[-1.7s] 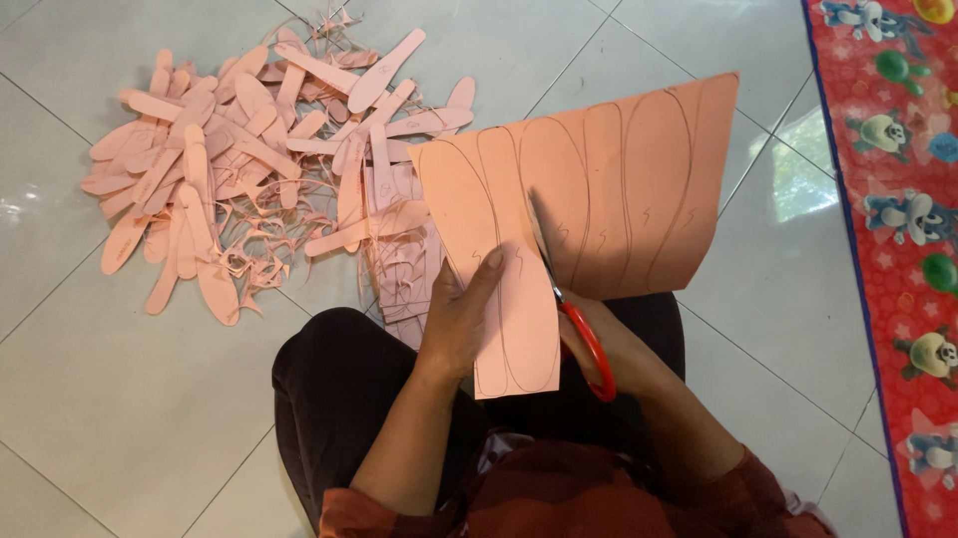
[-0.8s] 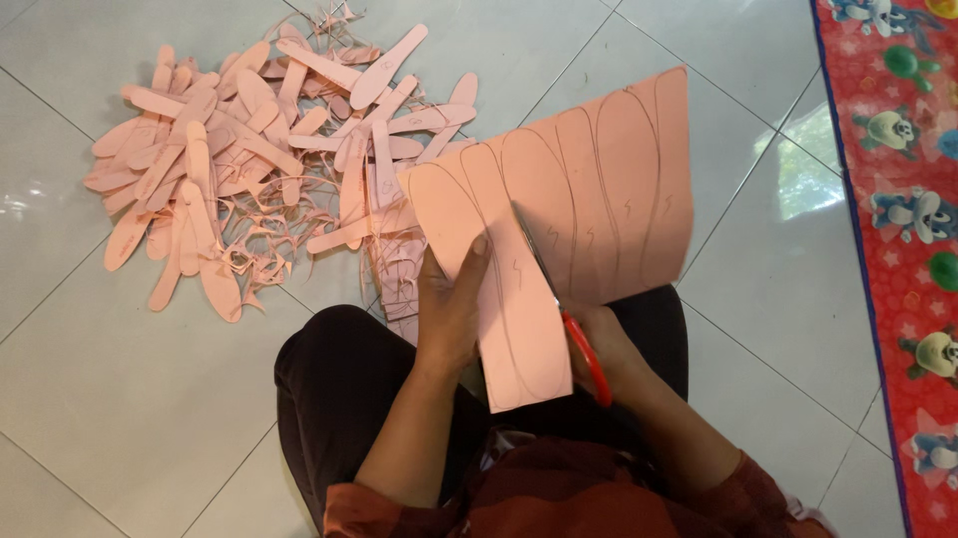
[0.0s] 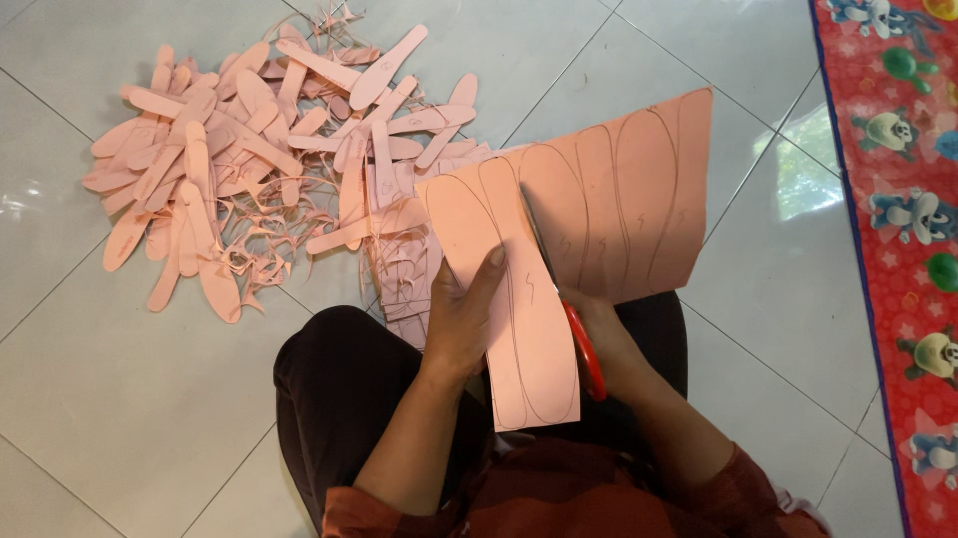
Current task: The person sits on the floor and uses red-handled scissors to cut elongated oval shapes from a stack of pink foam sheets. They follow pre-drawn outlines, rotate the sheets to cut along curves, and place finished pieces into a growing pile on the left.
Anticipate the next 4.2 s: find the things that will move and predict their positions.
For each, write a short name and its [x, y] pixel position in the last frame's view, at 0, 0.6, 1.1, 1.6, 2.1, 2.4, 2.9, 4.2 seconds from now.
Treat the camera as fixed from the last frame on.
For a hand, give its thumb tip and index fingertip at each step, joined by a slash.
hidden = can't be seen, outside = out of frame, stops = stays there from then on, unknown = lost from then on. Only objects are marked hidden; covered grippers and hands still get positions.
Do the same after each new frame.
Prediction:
red-handled scissors: [561, 297] [554, 295] [553, 294] [543, 270] [552, 263] [554, 275] [558, 280] [545, 287]
pink foam sheet with drawn outlines: [578, 224] [573, 242] [565, 241] [575, 235] hidden hidden hidden hidden
pink foam spoon-shaped piece: hidden hidden hidden hidden [476, 330] [480, 333] [477, 335] [415, 279]
left hand: [499, 253]/[501, 236] [489, 254]/[492, 236] [483, 251]/[489, 232] [492, 252]/[495, 236] [490, 258]/[495, 243] [498, 262]/[505, 250] [499, 267]/[509, 260] [504, 262]/[509, 243]
right hand: [540, 310]/[524, 293] [529, 320]/[517, 297] [533, 312]/[525, 307] [528, 282]/[515, 277] [544, 270]/[543, 303] [543, 287]/[535, 300] [546, 296]/[531, 286] [538, 296]/[526, 325]

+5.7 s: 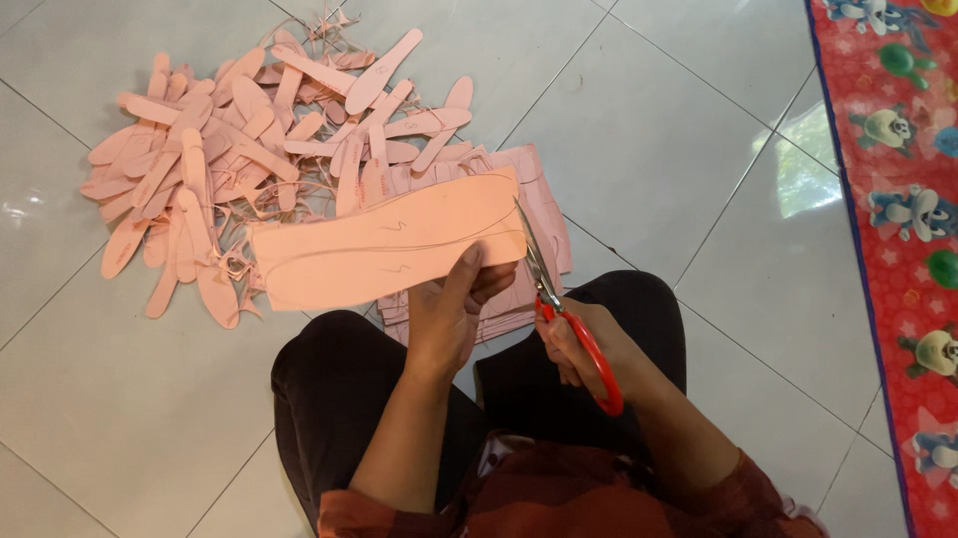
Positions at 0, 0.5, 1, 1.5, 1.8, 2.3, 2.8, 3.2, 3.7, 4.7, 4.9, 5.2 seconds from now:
red-handled scissors: [554, 303] [549, 307] [549, 308] [552, 317] [560, 329] [544, 320] [541, 319] [543, 320] [543, 321] [543, 321] [544, 320] [551, 321]
pink foam spoon-shaped piece: [389, 242] [391, 247] [400, 241] [400, 220] [394, 214] [427, 145] [447, 140] [445, 139] [434, 148] [450, 172] [452, 179] [472, 188]
left hand: [473, 247]/[484, 238] [514, 262]/[515, 259] [515, 261]/[518, 261] [507, 268]/[508, 262] [500, 285]/[498, 279] [493, 252]/[450, 207] [499, 256]/[456, 199] [499, 256]/[455, 198] [485, 252]/[450, 202] [482, 249]/[439, 200] [489, 252]/[446, 199] [499, 261]/[468, 207]
right hand: [550, 317]/[552, 347] [549, 322]/[513, 308] [557, 321]/[521, 331] [555, 336]/[547, 352] [553, 350]/[574, 363] [536, 334]/[540, 353] [536, 328]/[527, 348] [539, 331]/[542, 356] [535, 327]/[547, 357] [530, 330]/[548, 360] [529, 331]/[541, 356] [531, 328]/[541, 349]

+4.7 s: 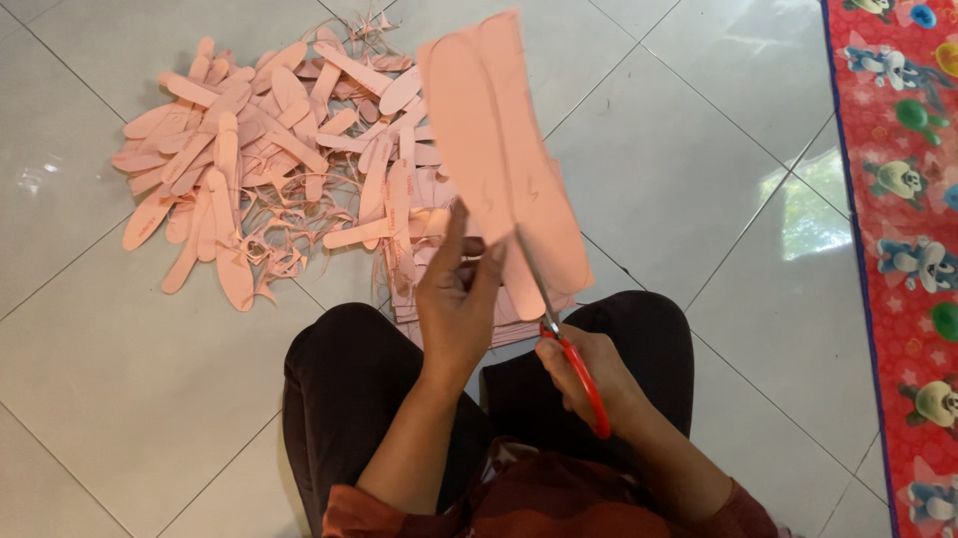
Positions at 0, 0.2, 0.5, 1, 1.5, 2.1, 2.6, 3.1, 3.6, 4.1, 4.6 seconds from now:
red-handled scissors: [555, 332] [557, 331] [564, 332] [562, 344] [564, 328] [579, 359] [576, 377] [593, 391] [590, 382] [563, 319] [569, 311]
pink foam spoon-shaped piece: [481, 176] [483, 183] [500, 194] [480, 207] [500, 225] [512, 240] [506, 235] [517, 260] [514, 257] [498, 267] [532, 294]
pink foam strip with one outline: [539, 179] [539, 178] [555, 187] [536, 199] [549, 207] [556, 210] [548, 206] [557, 221] [558, 225] [533, 218] [569, 230]
left hand: [504, 254]/[466, 202] [512, 257]/[475, 202] [520, 267]/[495, 212] [495, 248]/[477, 207] [505, 256]/[501, 224] [515, 263]/[517, 233] [514, 257]/[510, 223] [523, 261]/[507, 221] [515, 255]/[490, 210] [497, 256]/[464, 198] [531, 274]/[503, 210]
right hand: [542, 339]/[556, 371] [542, 341]/[550, 366] [544, 338]/[551, 360] [534, 341]/[548, 363] [549, 350]/[536, 367] [538, 342]/[537, 351] [532, 336]/[537, 342] [544, 340]/[540, 342] [563, 360]/[557, 342] [563, 324]/[541, 361] [562, 321]/[555, 337]

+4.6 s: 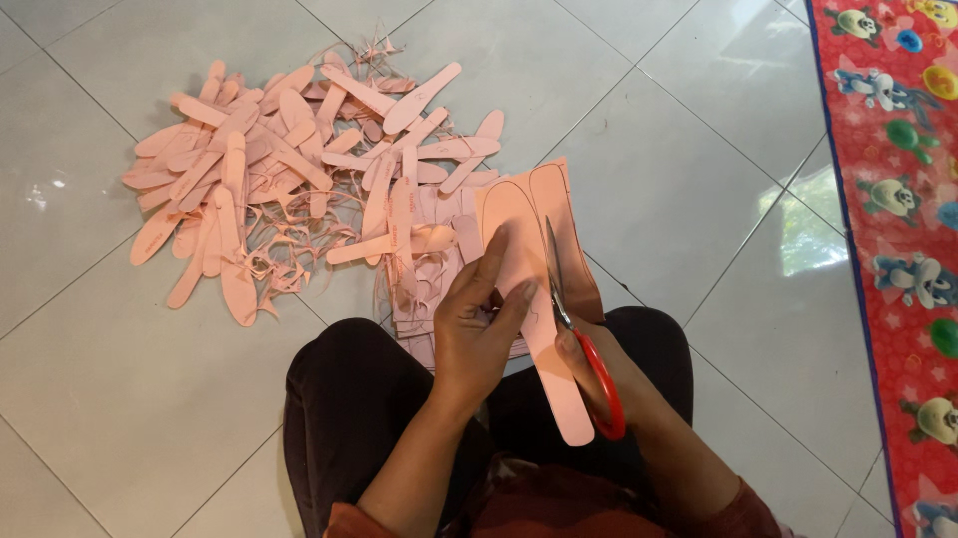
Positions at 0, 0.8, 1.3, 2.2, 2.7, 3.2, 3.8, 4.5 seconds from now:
red-handled scissors: [569, 326] [565, 327] [564, 319] [542, 309] [542, 313] [548, 316] [550, 312] [556, 309]
pink foam spoon-shaped piece: [531, 309] [526, 311] [532, 336] [510, 323] [512, 330] [515, 332] [514, 334] [519, 340]
pink foam strip with one outline: [567, 247] [563, 249] [570, 252] [548, 255] [546, 256] [551, 256] [551, 254] [561, 252]
left hand: [530, 289]/[503, 227] [520, 287]/[499, 229] [532, 297]/[520, 243] [516, 275]/[502, 232] [516, 279]/[500, 235] [520, 280]/[504, 235] [519, 281]/[503, 235] [527, 286]/[515, 240]
right hand: [562, 336]/[555, 352] [559, 330]/[568, 379] [558, 333]/[543, 332] [536, 318]/[532, 345] [535, 318]/[530, 343] [540, 317]/[537, 355] [546, 326]/[543, 355] [553, 308]/[543, 348]

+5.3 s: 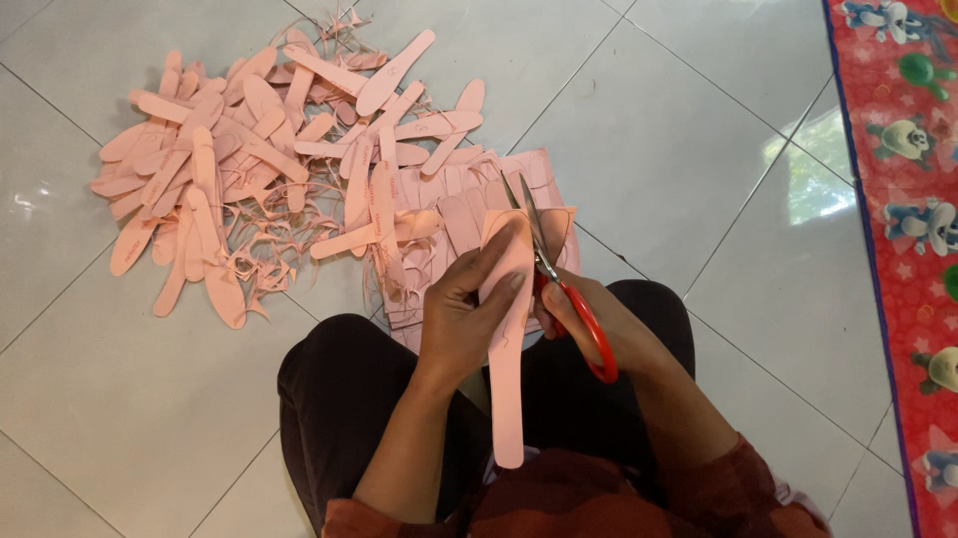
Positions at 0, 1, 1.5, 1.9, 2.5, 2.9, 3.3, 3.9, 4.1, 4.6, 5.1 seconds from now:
red-handled scissors: [551, 275] [551, 265] [552, 267] [554, 259] [544, 281] [547, 285] [557, 293] [562, 275] [574, 265] [574, 273] [564, 294]
pink foam spoon-shaped piece: [506, 332] [465, 284] [457, 293] [456, 285] [453, 314] [445, 306] [432, 294] [428, 245] [439, 234] [439, 235] [418, 241]
pink foam strip with one outline: [557, 232] [572, 217] [566, 230] [573, 222] [555, 249] [556, 257] hidden hidden hidden hidden hidden
left hand: [519, 279]/[510, 226] [513, 283]/[527, 251] [491, 260]/[519, 251] [515, 239]/[530, 249] [494, 260]/[516, 255] [493, 261]/[507, 249] [488, 255]/[501, 240] [524, 222]/[527, 217] [539, 219]/[542, 217] [534, 224]/[542, 221] [518, 237]/[522, 235]
right hand: [548, 282]/[546, 318] [563, 267]/[529, 311] [553, 270]/[529, 301] [549, 268]/[528, 288] [550, 291]/[524, 307] [548, 289]/[530, 321] [557, 295]/[543, 329] [558, 280]/[546, 314] [568, 270]/[541, 288] [578, 273]/[553, 305] [563, 299]/[546, 327]

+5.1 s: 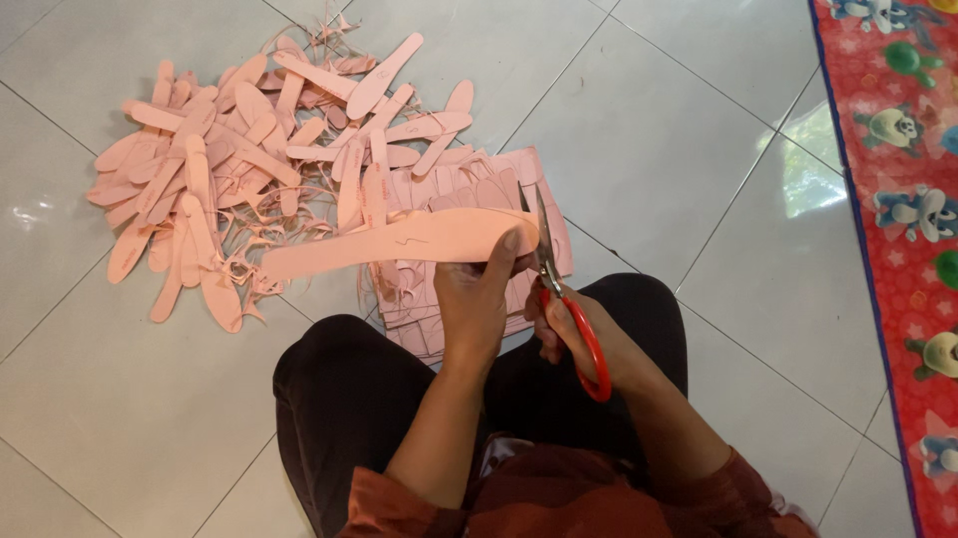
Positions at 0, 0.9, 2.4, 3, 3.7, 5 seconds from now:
red-handled scissors: [555, 288] [563, 300] [561, 304] [559, 302] [568, 275] [549, 157]
pink foam spoon-shaped piece: [409, 241] [410, 228] [429, 180] [427, 176] [431, 175] [353, 182]
pink foam strip with one outline: hidden hidden hidden hidden [559, 241] [516, 200]
left hand: [507, 233]/[512, 232] [513, 244]/[519, 242] [512, 245]/[502, 226] [508, 248]/[498, 228] [503, 242]/[493, 227] [449, 225]/[376, 185]
right hand: [554, 293]/[539, 322] [560, 309]/[555, 338] [554, 314]/[559, 342] [551, 313]/[565, 345] [562, 285]/[567, 324] [527, 183]/[550, 166]

